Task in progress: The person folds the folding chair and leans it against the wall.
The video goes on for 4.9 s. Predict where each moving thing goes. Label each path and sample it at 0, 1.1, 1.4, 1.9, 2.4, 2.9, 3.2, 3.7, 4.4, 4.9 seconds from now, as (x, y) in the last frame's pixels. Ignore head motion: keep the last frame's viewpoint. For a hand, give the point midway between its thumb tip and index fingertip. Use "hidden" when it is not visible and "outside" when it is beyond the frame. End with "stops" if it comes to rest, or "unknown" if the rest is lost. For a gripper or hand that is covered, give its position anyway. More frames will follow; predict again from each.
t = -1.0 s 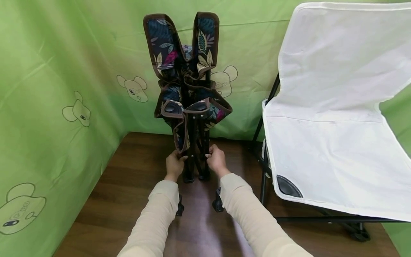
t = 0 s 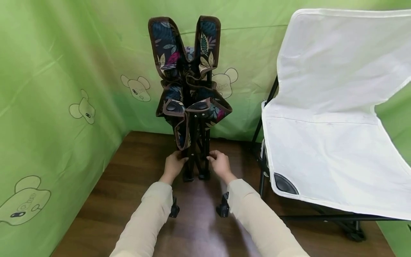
left hand: (197, 154) (202, 169) (207, 172) (221, 175) unknown
right hand: (219, 155) (226, 171) (234, 178) (266, 186) (306, 185) (345, 191) (371, 196) (410, 207) unknown

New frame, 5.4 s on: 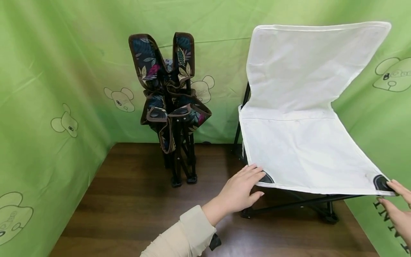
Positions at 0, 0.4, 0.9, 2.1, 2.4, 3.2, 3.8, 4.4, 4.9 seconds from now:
left hand: (275, 183) (273, 181) (272, 181) (272, 177) (274, 177) (275, 173) (276, 169) (278, 164) (279, 162)
right hand: (395, 186) (393, 189) (393, 187) (388, 179) (389, 180) (385, 178) (381, 172) (373, 168) (370, 166)

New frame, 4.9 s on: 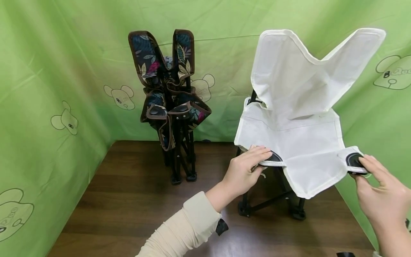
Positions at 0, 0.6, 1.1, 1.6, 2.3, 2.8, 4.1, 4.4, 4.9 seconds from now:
left hand: (278, 159) (279, 156) (280, 153) (282, 151) (286, 147) (288, 144) stops
right hand: (370, 163) (364, 159) (357, 154) (349, 153) (339, 148) (329, 145) (325, 143) stops

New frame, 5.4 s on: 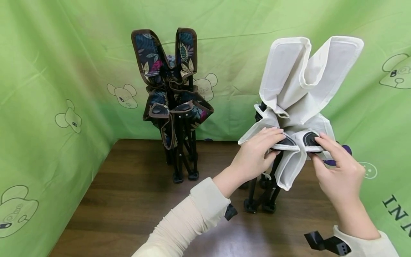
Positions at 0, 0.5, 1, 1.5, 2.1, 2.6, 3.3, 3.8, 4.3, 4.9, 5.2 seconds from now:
left hand: (292, 144) (289, 150) (282, 164) (271, 178) (262, 187) (260, 188) (262, 186) (263, 186) (265, 187) (265, 186) (263, 183)
right hand: (327, 143) (334, 152) (327, 169) (315, 183) (302, 198) (295, 194) (288, 193) (289, 191) (289, 191) (288, 189) (287, 186)

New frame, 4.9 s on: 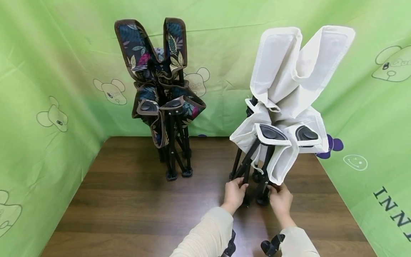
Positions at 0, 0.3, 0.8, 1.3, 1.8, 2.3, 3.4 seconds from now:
left hand: (258, 181) (257, 179) (254, 175) (252, 170) (249, 163) (248, 160) unknown
right hand: (282, 185) (280, 182) (277, 177) (275, 172) (271, 166) (269, 162) unknown

